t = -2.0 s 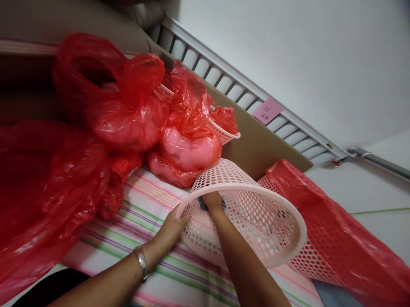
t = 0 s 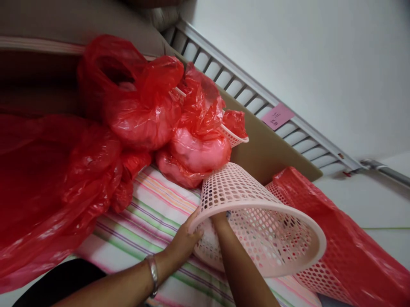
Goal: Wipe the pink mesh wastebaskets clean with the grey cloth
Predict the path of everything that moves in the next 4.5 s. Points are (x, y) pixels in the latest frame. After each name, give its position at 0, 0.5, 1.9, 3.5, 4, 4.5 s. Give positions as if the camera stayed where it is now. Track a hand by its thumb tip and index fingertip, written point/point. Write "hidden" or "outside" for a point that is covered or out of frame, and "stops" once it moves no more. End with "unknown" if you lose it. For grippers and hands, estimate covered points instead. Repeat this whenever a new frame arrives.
grey cloth: hidden (218, 216) (212, 234) (206, 241) (209, 230) (211, 221)
left hand: (207, 230)/(206, 209) (206, 223)/(201, 201) (206, 225)/(201, 202) (208, 233)/(206, 209) (209, 232)/(203, 204) (206, 229)/(202, 201)

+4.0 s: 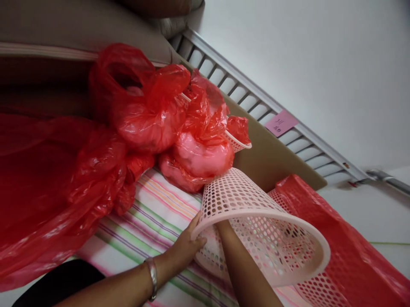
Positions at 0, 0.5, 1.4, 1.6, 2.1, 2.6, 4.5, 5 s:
pink mesh wastebasket: (254, 227) (252, 228) (253, 227) (251, 227) (261, 258) (259, 242) (248, 241) (247, 246)
grey cloth: (210, 236) (212, 227) (216, 214) (217, 212) (210, 261) (223, 221) (213, 215) (200, 244)
left hand: (210, 239)/(205, 209) (207, 235)/(204, 206) (207, 228)/(202, 205) (203, 225)/(202, 201) (204, 263)/(206, 221) (203, 252)/(207, 222) (195, 227)/(197, 212) (194, 235)/(200, 217)

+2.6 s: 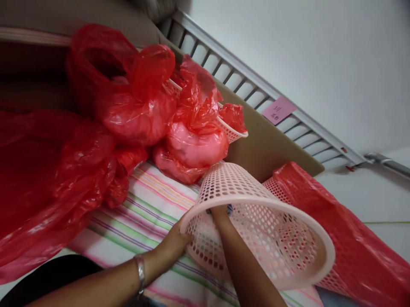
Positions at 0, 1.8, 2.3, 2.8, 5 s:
pink mesh wastebasket: (251, 227) (241, 227) (240, 231) (247, 220) (241, 222)
grey cloth: (219, 210) (210, 205) (197, 233) (217, 204) (199, 224)
left hand: (197, 239)/(201, 211) (189, 217)/(191, 203) (187, 224)/(194, 206) (190, 232)/(199, 206) (193, 218)/(195, 205)
right hand: (210, 193)/(206, 190) (208, 202)/(207, 194) (198, 231)/(196, 219) (208, 189)/(205, 185) (197, 219)/(198, 210)

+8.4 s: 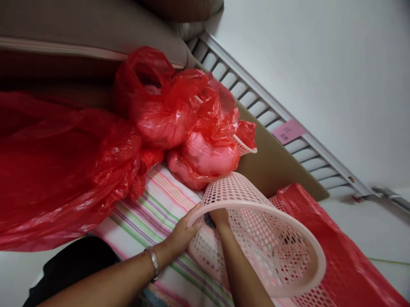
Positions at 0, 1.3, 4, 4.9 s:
left hand: (205, 222)/(205, 203) (206, 226)/(207, 211) (206, 227)/(205, 207) (208, 228)/(208, 212)

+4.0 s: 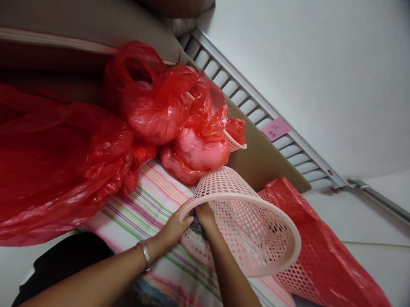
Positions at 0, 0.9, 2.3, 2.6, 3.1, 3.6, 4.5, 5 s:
grey cloth: hidden (206, 213) (202, 212) (198, 224) (196, 229) (204, 225) (201, 214) (203, 212)
left hand: (197, 217)/(197, 200) (199, 218)/(200, 204) (198, 215)/(202, 208) (196, 216)/(199, 208) (195, 210)/(196, 198) (196, 210)/(197, 201) (198, 212)/(200, 203) (199, 212)/(200, 203)

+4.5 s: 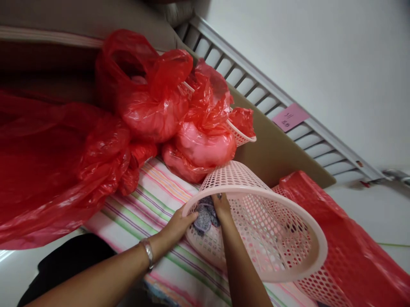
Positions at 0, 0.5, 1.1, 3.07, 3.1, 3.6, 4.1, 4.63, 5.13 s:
grey cloth: (207, 213) (210, 211) (204, 219) (210, 203) (210, 202) (202, 220) (207, 212) (209, 206) (200, 232)
right hand: (213, 191)/(214, 189) (209, 183)/(208, 179) (209, 202)/(212, 199) unknown

